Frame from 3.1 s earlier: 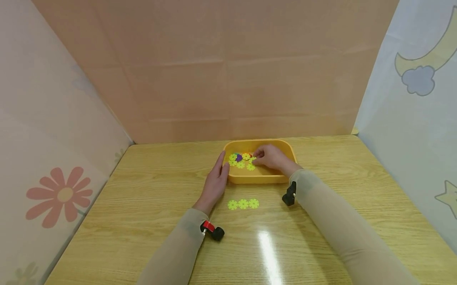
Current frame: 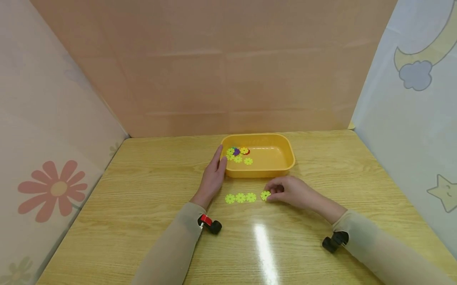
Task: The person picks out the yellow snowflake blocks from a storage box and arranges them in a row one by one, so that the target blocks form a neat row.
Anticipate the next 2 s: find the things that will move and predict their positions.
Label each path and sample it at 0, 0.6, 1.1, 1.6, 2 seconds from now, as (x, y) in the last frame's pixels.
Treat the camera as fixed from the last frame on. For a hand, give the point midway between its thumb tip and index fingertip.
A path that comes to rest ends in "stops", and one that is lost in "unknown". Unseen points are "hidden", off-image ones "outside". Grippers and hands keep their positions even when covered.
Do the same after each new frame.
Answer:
right hand: (270, 199) (269, 199) (268, 199) (270, 194) (266, 168)

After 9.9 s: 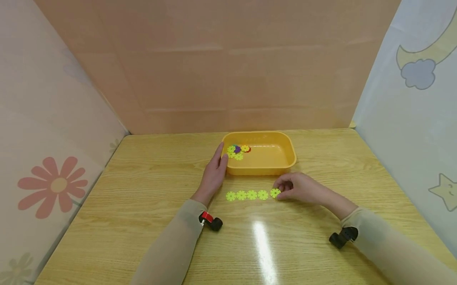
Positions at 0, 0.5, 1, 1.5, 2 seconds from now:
right hand: (279, 197) (278, 197) (278, 197) (280, 188) (272, 160)

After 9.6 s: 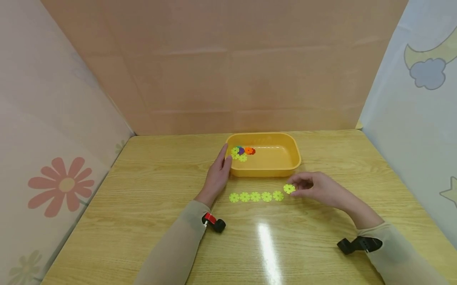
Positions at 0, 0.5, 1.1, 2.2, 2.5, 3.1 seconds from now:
right hand: (294, 193) (294, 195) (295, 197) (294, 197) (294, 197) (286, 175)

